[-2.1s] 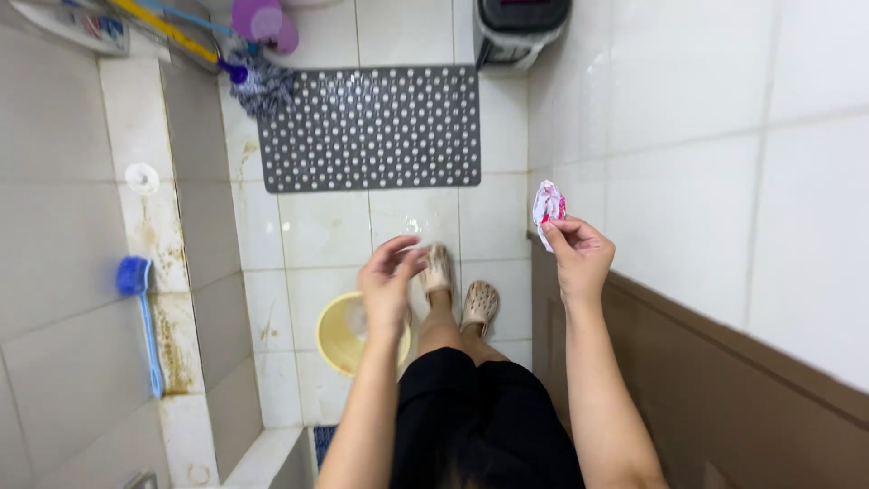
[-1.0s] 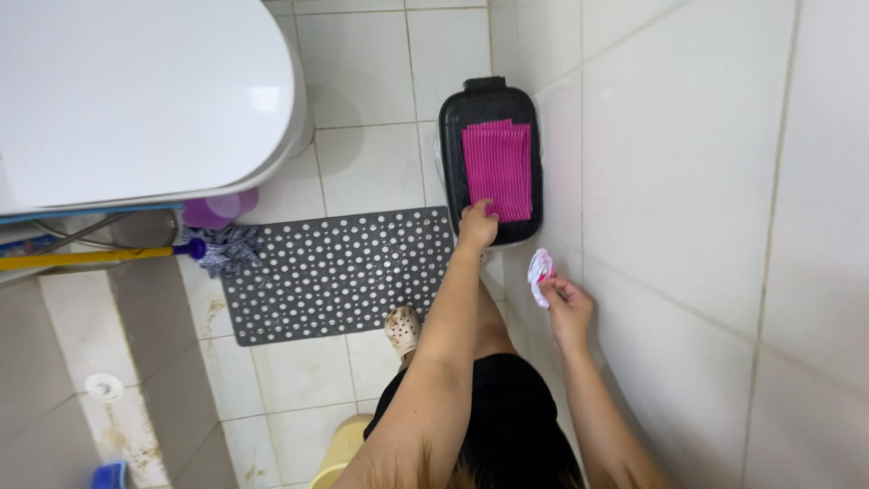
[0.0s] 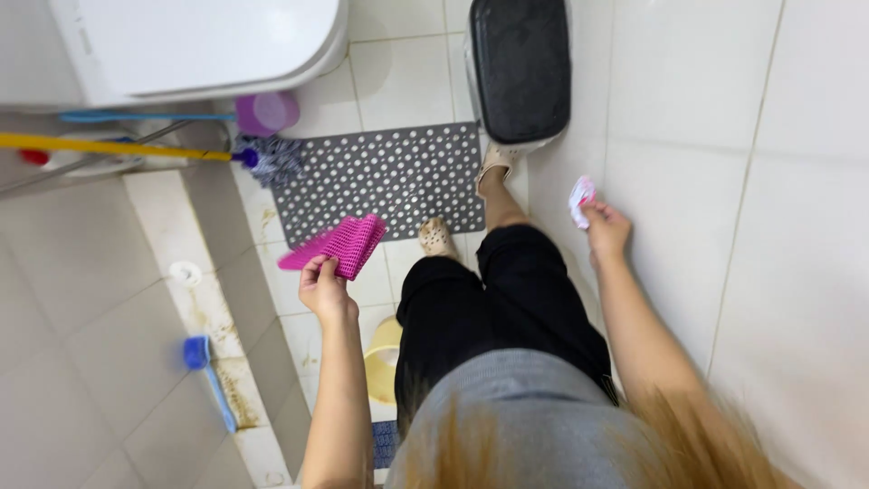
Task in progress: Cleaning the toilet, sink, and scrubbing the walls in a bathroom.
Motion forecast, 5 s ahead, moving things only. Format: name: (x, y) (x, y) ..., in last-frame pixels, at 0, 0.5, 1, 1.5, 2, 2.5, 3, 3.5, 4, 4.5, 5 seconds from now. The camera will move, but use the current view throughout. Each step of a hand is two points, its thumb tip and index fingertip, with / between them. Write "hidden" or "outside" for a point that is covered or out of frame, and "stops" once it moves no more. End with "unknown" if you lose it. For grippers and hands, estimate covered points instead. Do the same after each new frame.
crumpled white and pink wrapper: (581, 201) (565, 190) (559, 176) (541, 97) hidden hidden hidden hidden hidden hidden hidden
pink mesh cloth: (339, 246) (339, 256) (391, 238) (374, 244) (371, 243) (360, 263) (316, 276) (285, 255) (260, 160) (273, 112) outside
black lidded pedal bin: (520, 71) (520, 71) (520, 71) (520, 71) (520, 71) (520, 71) (520, 71) (519, 79) outside stops
left hand: (332, 259)/(325, 257) (345, 269)/(336, 269) (389, 255)/(380, 254) (377, 268)/(368, 269) (378, 266)/(369, 268) (368, 280)/(359, 281) (319, 294)/(310, 295) (284, 278)/(273, 282) (260, 188)/(248, 188) (275, 137)/(262, 134) (441, 13)/outside
right hand: (579, 213)/(578, 211) (568, 197)/(567, 197) (560, 178)/(559, 180) (573, 108)/(569, 107) (599, 108)/(614, 86) (561, 141)/(576, 105) (550, 177)/(563, 145) (526, 125)/(539, 87) (557, 107)/(580, 74) (550, 89)/(574, 59) outside

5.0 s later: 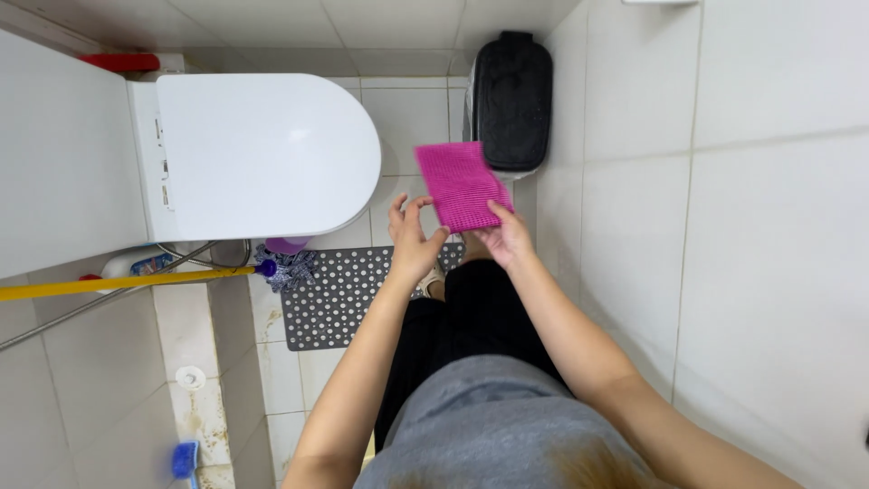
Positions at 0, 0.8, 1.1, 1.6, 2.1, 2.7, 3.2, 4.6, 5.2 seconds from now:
pink mesh cloth: (462, 185) (512, 82) (512, 82) hidden hidden hidden hidden hidden hidden
yellow plastic bucket: (365, 488) (365, 488) (365, 488) (365, 488) (365, 488) (365, 488) (365, 488) (365, 488) outside
blue long-handled scrub brush: (189, 469) (189, 469) (189, 469) (189, 469) (189, 469) (189, 469) (189, 469) (213, 471) outside
left hand: (441, 229)/(433, 210) (381, 350)/(359, 342) (447, 449)/(429, 451) outside outside outside outside outside outside
right hand: (492, 198)/(488, 195) (499, 153)/(516, 152) (441, 165)/(446, 151) (355, 354)/(347, 337) (266, 478)/(258, 467) outside outside outside outside

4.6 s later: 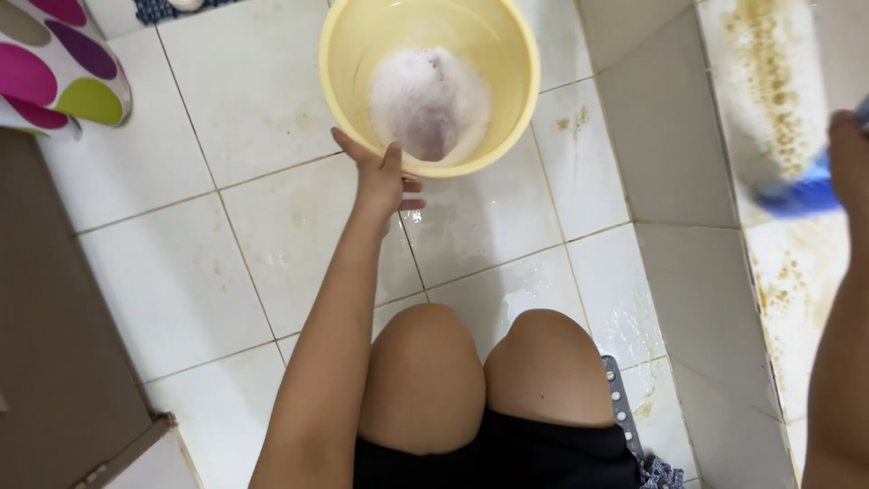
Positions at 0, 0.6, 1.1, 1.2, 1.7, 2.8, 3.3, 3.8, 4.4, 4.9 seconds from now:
yellow plastic bucket: (429, 79) (441, 65) (438, 98) (444, 101) (414, 101) (403, 98) (379, 105) (373, 120) (372, 130) (374, 105)
blue long-handled scrub brush: (819, 183) (692, 237) (638, 387) (605, 370) (653, 355) outside outside outside (595, 477) (628, 338)
purple plastic cup: outside outside outside outside hidden outside outside outside outside (599, 458)
left hand: (395, 147)/(331, 133) (444, 181)/(435, 161) (425, 176)/(402, 168) (428, 176)/(403, 170) (423, 187)/(411, 175) (383, 164)/(359, 157) (386, 154)/(355, 149) (393, 154)/(365, 152) (389, 152)/(367, 151) (398, 157)/(380, 153)
right hand: (848, 126)/(845, 128) (764, 295)/(692, 250) (649, 445)/(617, 405) (601, 425)/(593, 400) (644, 455)/(641, 442) outside outside outside outside (581, 433)/(586, 439)

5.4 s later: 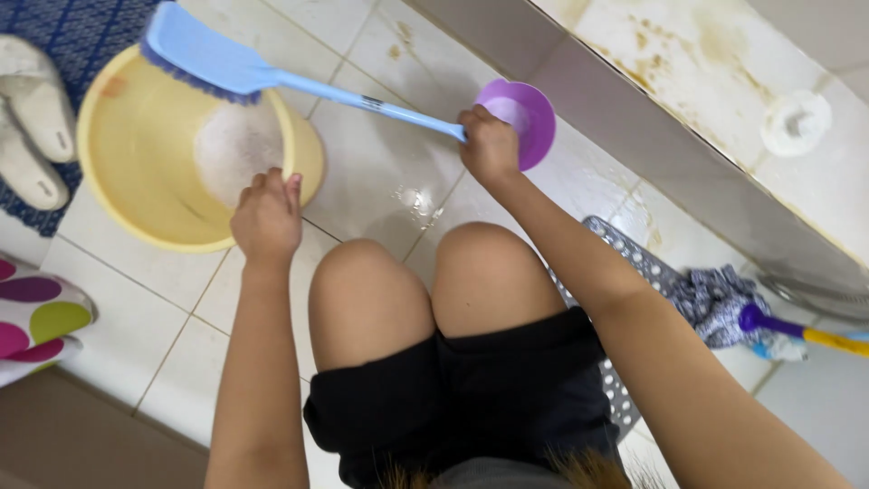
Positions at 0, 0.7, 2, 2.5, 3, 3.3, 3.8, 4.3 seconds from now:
blue long-handled scrub brush: (315, 88) (475, 83) outside outside outside outside outside outside
purple plastic cup: (513, 124) (442, 84) stops
left hand: (296, 178)/(282, 183) (300, 168)/(285, 181) (301, 162)/(292, 172) (303, 155)/(296, 175) (307, 152)/(300, 175) (307, 154)/(301, 176) (303, 158)/(298, 179) (304, 162)/(297, 181)
right hand: (464, 137)/(461, 130) (586, 106)/(608, 89) (685, 32)/outside outside outside outside outside (772, 110)/(772, 50)

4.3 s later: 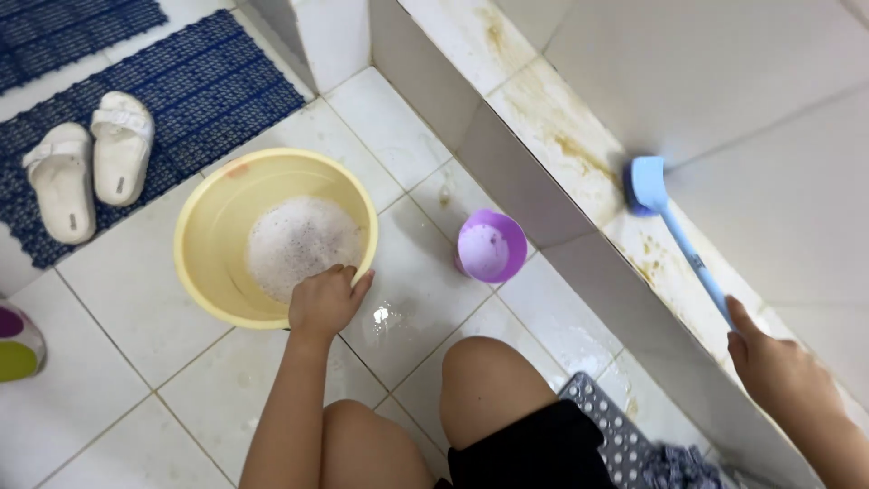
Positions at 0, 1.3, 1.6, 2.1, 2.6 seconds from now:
blue long-handled scrub brush: (683, 244) (669, 270) (507, 84) (445, 21) outside
right hand: (718, 324)/(715, 285) (715, 352)/(707, 310) (543, 156)/(539, 121) (475, 64)/(471, 35) (488, 41)/(482, 19)

